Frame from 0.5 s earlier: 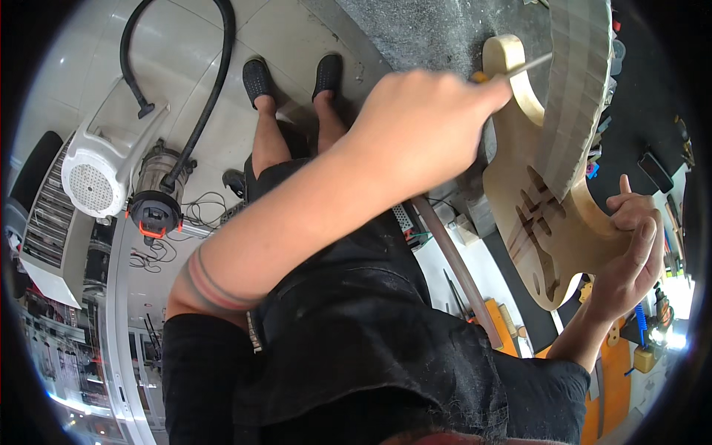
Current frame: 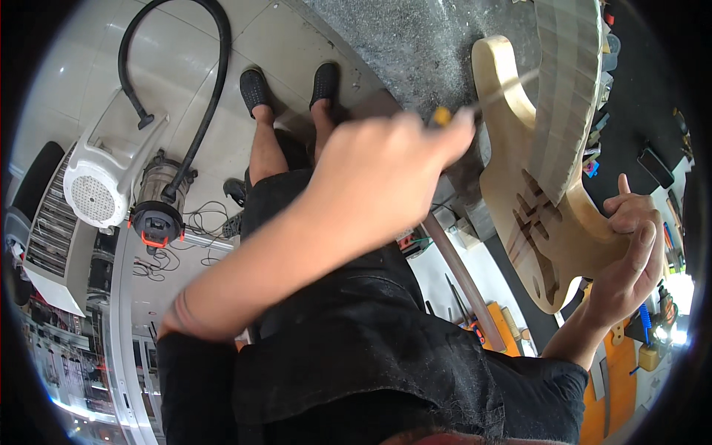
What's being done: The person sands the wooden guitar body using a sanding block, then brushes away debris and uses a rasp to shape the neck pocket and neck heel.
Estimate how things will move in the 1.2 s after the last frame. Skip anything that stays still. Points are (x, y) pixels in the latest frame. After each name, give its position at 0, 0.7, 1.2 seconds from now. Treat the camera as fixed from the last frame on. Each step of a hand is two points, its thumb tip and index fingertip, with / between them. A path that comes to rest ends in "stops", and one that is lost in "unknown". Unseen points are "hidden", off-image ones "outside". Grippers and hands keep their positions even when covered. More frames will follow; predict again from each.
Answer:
metal rasp with yellow handle: (485, 100) (497, 66) (479, 78)
left hand: (440, 139)/(469, 113) (449, 115)/(475, 91) (425, 130)/(454, 101)

